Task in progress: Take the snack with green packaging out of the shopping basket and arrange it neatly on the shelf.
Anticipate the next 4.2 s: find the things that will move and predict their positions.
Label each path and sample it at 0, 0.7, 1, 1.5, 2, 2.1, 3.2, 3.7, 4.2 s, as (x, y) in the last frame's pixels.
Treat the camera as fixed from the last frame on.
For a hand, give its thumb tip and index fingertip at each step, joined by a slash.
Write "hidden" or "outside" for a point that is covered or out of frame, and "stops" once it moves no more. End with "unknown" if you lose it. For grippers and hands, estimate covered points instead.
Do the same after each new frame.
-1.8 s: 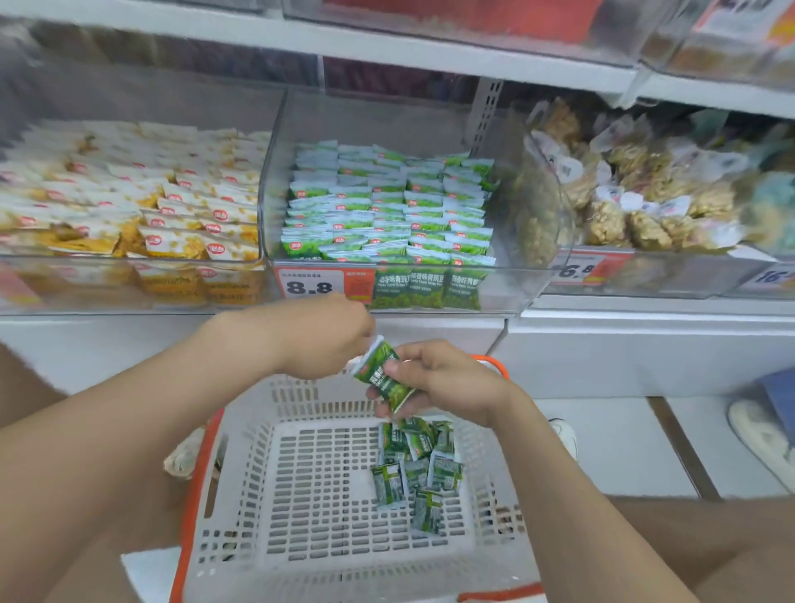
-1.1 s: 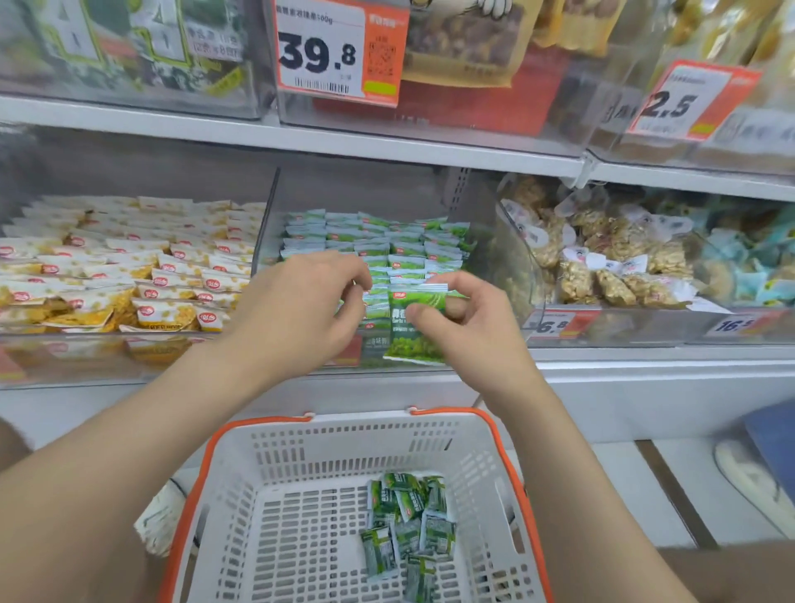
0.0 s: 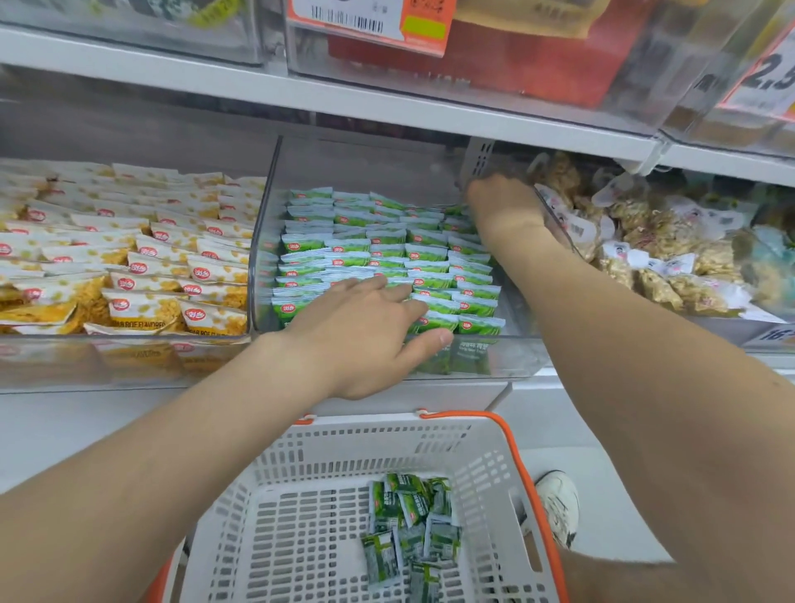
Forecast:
green snack packet: hidden hidden hidden hidden (400, 492) (406, 489) (475, 290) (459, 263) (448, 269)
left hand: (449, 334)/(424, 311) (454, 388)/(433, 389) (404, 478)/(392, 481) (388, 521)/(417, 472) (384, 488)/(390, 490) (395, 473)/(398, 478) (491, 284)/(439, 304) (465, 265)/(425, 275) (456, 272)/(415, 281)
right hand: (511, 205)/(490, 191) (489, 393)/(481, 395) (469, 493)/(466, 492) (463, 513)/(468, 520) (455, 495)/(451, 501) (444, 483)/(430, 471) (547, 271)/(533, 269) (507, 239)/(507, 237) (506, 241)/(498, 238)

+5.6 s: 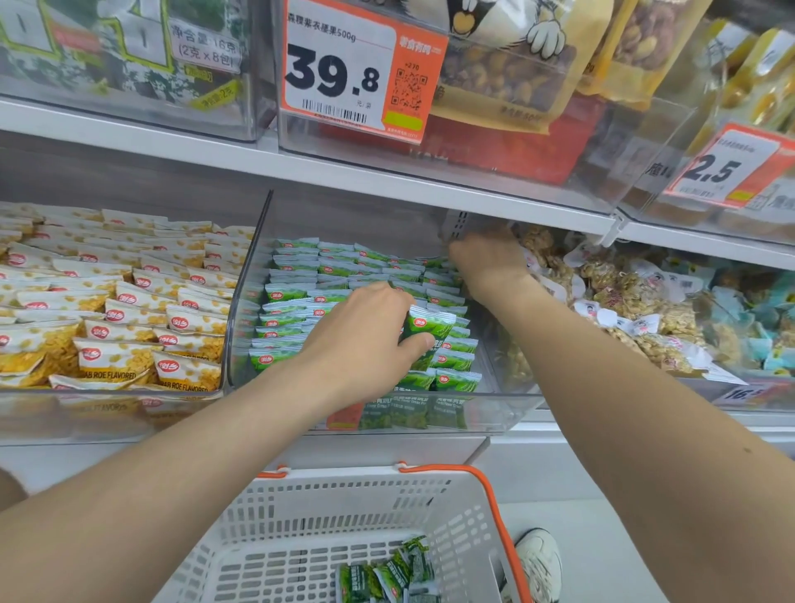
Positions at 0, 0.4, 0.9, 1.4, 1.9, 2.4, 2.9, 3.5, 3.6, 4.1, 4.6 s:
green snack packet: (429, 331) (429, 326) (484, 289) hidden hidden hidden hidden hidden hidden (466, 297) (466, 297)
left hand: (434, 333)/(396, 341) (438, 327)/(410, 322) (434, 359)/(420, 333) (427, 354)/(411, 359) (426, 354)/(409, 359) (426, 352)/(410, 358) (418, 360)/(416, 356) (418, 361)/(418, 354) (423, 356)/(414, 349) (417, 512)/(381, 503) (367, 601)/outside
right hand: (489, 261)/(463, 245) (472, 296)/(449, 279) (495, 290)/(496, 276) (492, 286)/(467, 277) (498, 282)/(474, 271) (467, 301)/(471, 311) (453, 297)/(456, 301) (449, 302)/(453, 298) (459, 309)/(463, 315) (463, 495)/(463, 484) (465, 586)/(459, 591)

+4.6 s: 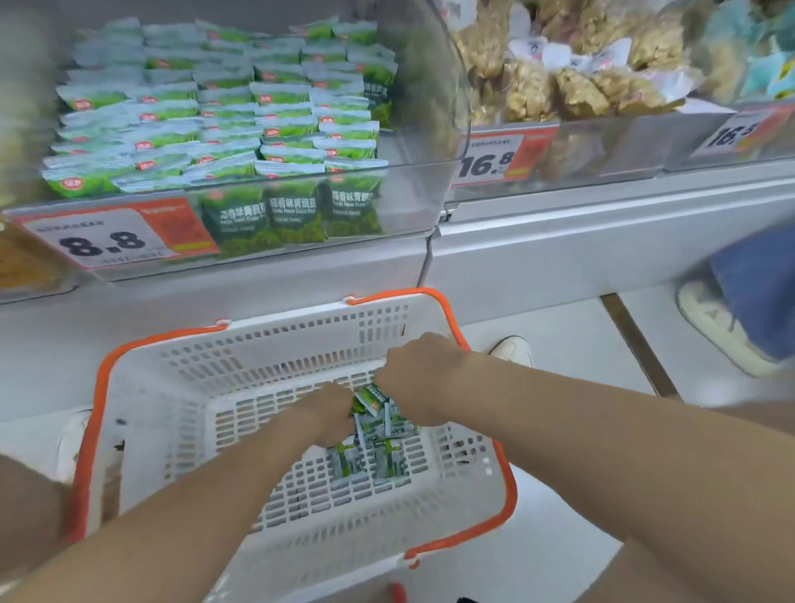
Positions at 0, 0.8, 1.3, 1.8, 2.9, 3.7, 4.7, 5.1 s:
green snack packet: (334, 409) (345, 396) (320, 364) (297, 134) hidden (383, 100) stops
green snack packet: (345, 460) (345, 460) (345, 460) (345, 460) (345, 460) (345, 460) (353, 454) (362, 388)
left hand: (341, 417)/(336, 425) (341, 408)/(345, 382) (308, 350)/(342, 321) (305, 184)/(297, 61) (311, 149)/(316, 134) (343, 328)/(312, 323) (349, 470)/(338, 459) (346, 384)/(359, 372)
right hand: (406, 386)/(402, 391) (391, 372)/(378, 375) (314, 370)/(364, 344) (293, 128)/(331, 141) (391, 47)/(363, 29) (407, 318)/(422, 313) (409, 384)/(401, 390) (398, 391)/(351, 356)

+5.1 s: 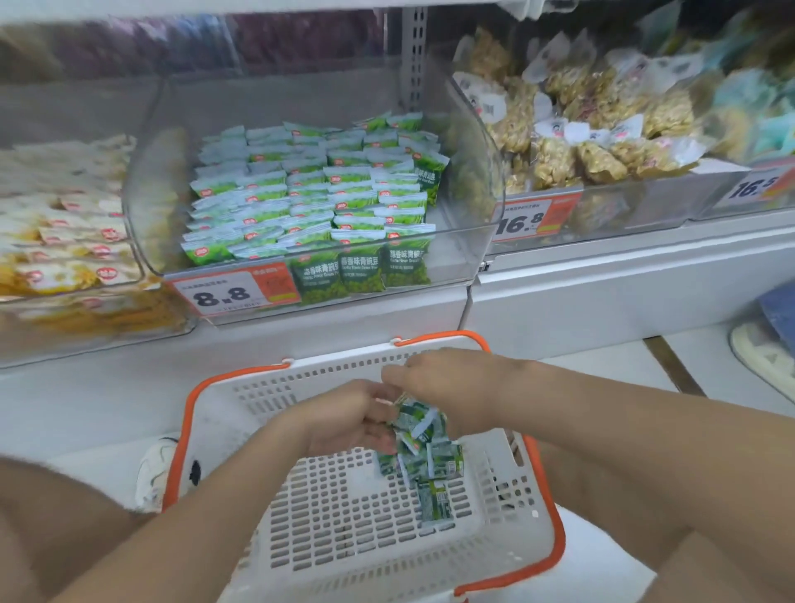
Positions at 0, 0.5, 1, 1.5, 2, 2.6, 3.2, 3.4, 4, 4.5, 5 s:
green snack packet: (410, 420) (385, 328) (418, 125) hidden hidden hidden (422, 180) stops
left hand: (395, 416)/(406, 405) (372, 356)/(360, 341) (340, 208)/(345, 198) (360, 202)/(355, 195) (359, 226)/(321, 164) (358, 221)/(338, 174) (329, 203)/(300, 162) (322, 198)/(304, 171) (310, 182)/(305, 168) (377, 405)/(360, 412) (402, 445)/(409, 422)
right hand: (444, 422)/(401, 389) (384, 329)/(410, 330) (436, 148)/(453, 140) (436, 140)/(416, 138) (425, 134)/(403, 133) (432, 128)/(410, 123) (356, 190)/(365, 199) (385, 177)/(401, 180) (393, 149)/(405, 168) (441, 394)/(443, 396) (461, 463)/(451, 458)

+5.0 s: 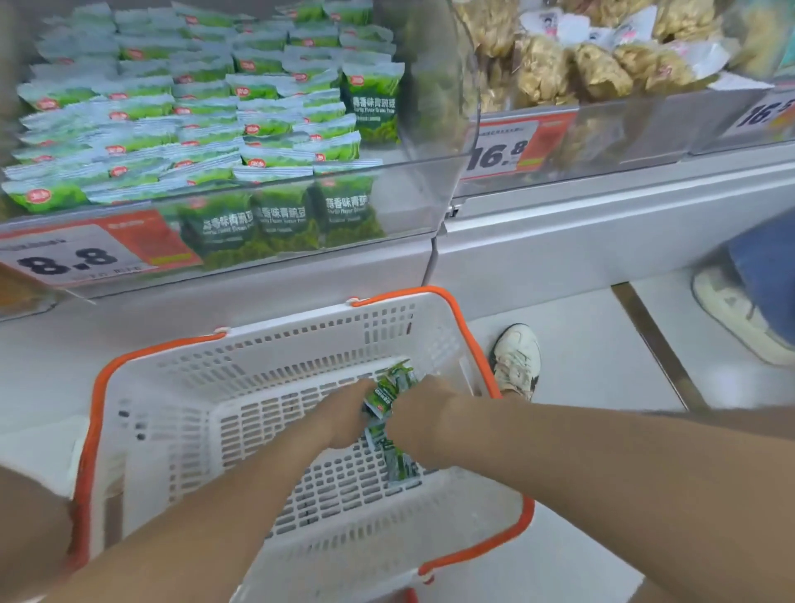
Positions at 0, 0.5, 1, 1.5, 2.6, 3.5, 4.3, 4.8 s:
green snack packet: (380, 398) (376, 377) (365, 359) (295, 176) (363, 100) (378, 115) stops
green snack packet: (374, 434) (374, 434) (374, 434) (374, 434) (374, 434) hidden (380, 424) (345, 333)
left hand: (364, 413)/(372, 388) (363, 387)/(369, 386) (353, 347)/(338, 329) (266, 209)/(233, 77) (244, 143)/(271, 141) (354, 416)/(353, 427) (375, 420)/(374, 413) (324, 335)/(340, 329)
right hand: (425, 437)/(415, 431) (413, 412)/(416, 415) (365, 364)/(375, 338) (269, 181)/(276, 98) (388, 79)/(365, 62) (433, 377)/(422, 379) (423, 370)/(413, 374) (322, 371)/(347, 328)

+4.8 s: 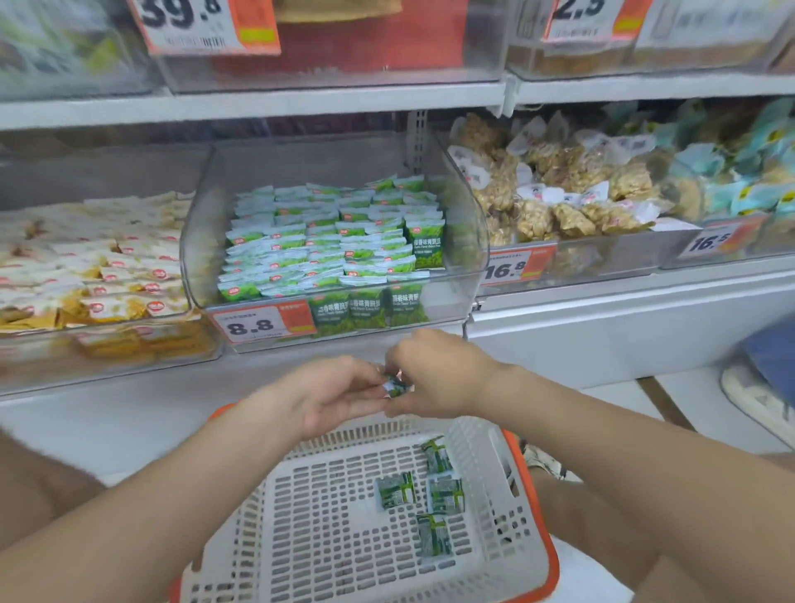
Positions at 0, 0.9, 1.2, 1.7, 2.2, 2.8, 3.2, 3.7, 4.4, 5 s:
green snack packet: (396, 387) (384, 220) (428, 201) (423, 243) stops
green snack packet: (395, 491) (395, 491) (395, 491) (395, 491) (395, 491) (395, 491) (395, 491) (397, 462) (385, 279) (435, 208)
left hand: (384, 385)/(395, 380) (381, 249)/(355, 235) (370, 252)/(366, 236) (364, 256)/(371, 259) (369, 251)/(357, 248) (391, 448)/(385, 453) (393, 509)/(421, 489) (403, 472)/(400, 445) (372, 291)/(381, 280) (353, 263)/(379, 274)
right hand: (381, 410)/(399, 382) (378, 213)/(378, 208) (435, 200)/(421, 182) (435, 219)/(421, 218) (431, 204)/(421, 209) (467, 429)/(468, 436) (445, 432)/(438, 433) (434, 411)/(416, 417) (379, 273)/(381, 237) (431, 218)/(422, 194)

